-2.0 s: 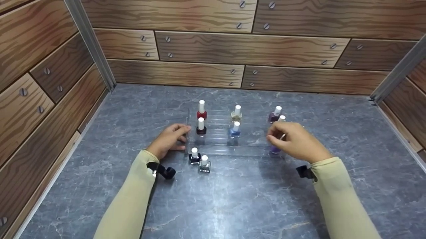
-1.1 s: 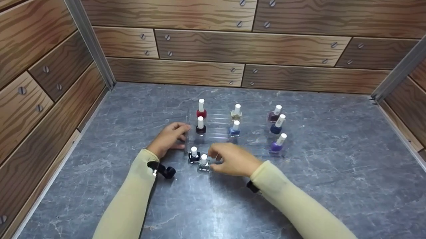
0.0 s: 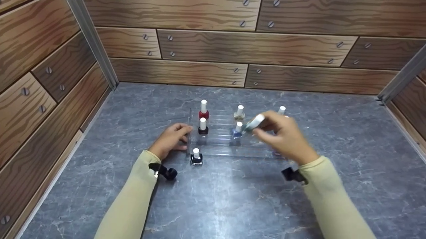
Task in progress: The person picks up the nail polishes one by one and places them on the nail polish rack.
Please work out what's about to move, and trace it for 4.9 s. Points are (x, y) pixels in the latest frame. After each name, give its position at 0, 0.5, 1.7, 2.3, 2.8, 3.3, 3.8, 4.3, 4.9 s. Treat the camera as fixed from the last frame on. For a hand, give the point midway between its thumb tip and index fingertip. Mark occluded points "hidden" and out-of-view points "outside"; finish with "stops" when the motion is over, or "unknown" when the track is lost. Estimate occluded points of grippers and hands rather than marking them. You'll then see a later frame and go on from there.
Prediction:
grey-green glitter nail polish bottle: (253, 124) (260, 122) (259, 125) (258, 126) (248, 134) (237, 143) (235, 144) (238, 145) (238, 145)
right hand: (256, 133) (267, 128) (266, 130) (263, 132) (255, 140) (244, 146) (243, 148) (247, 146) (273, 132)

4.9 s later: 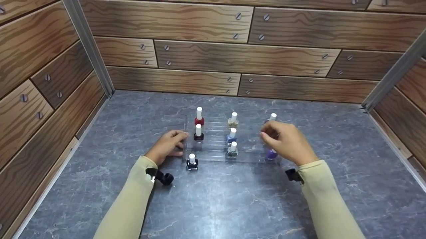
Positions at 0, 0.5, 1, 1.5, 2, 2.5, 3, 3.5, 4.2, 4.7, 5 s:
black nail polish bottle: (192, 163) (192, 163) (192, 163) (192, 163) (192, 163) (192, 163) (192, 163) (192, 163) (194, 152) (237, 122) (232, 127)
right hand: (265, 138) (264, 138) (263, 139) (262, 140) (262, 140) (262, 140) (224, 160) (201, 164) (201, 156) (243, 126) (239, 129)

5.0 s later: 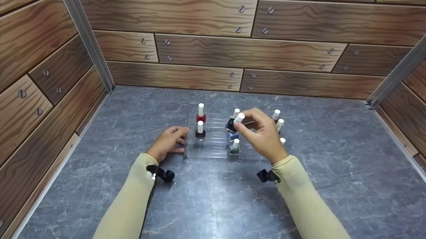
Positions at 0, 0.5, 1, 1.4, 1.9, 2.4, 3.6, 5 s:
black nail polish bottle: (234, 123) (235, 124) (234, 125) (231, 128) (229, 131) (219, 138) (199, 144) (199, 147)
left hand: (196, 134) (196, 133) (196, 134) (195, 132) (194, 126) stops
right hand: (241, 126) (242, 126) (241, 128) (238, 131) (235, 133) (225, 139) (206, 145) (287, 125)

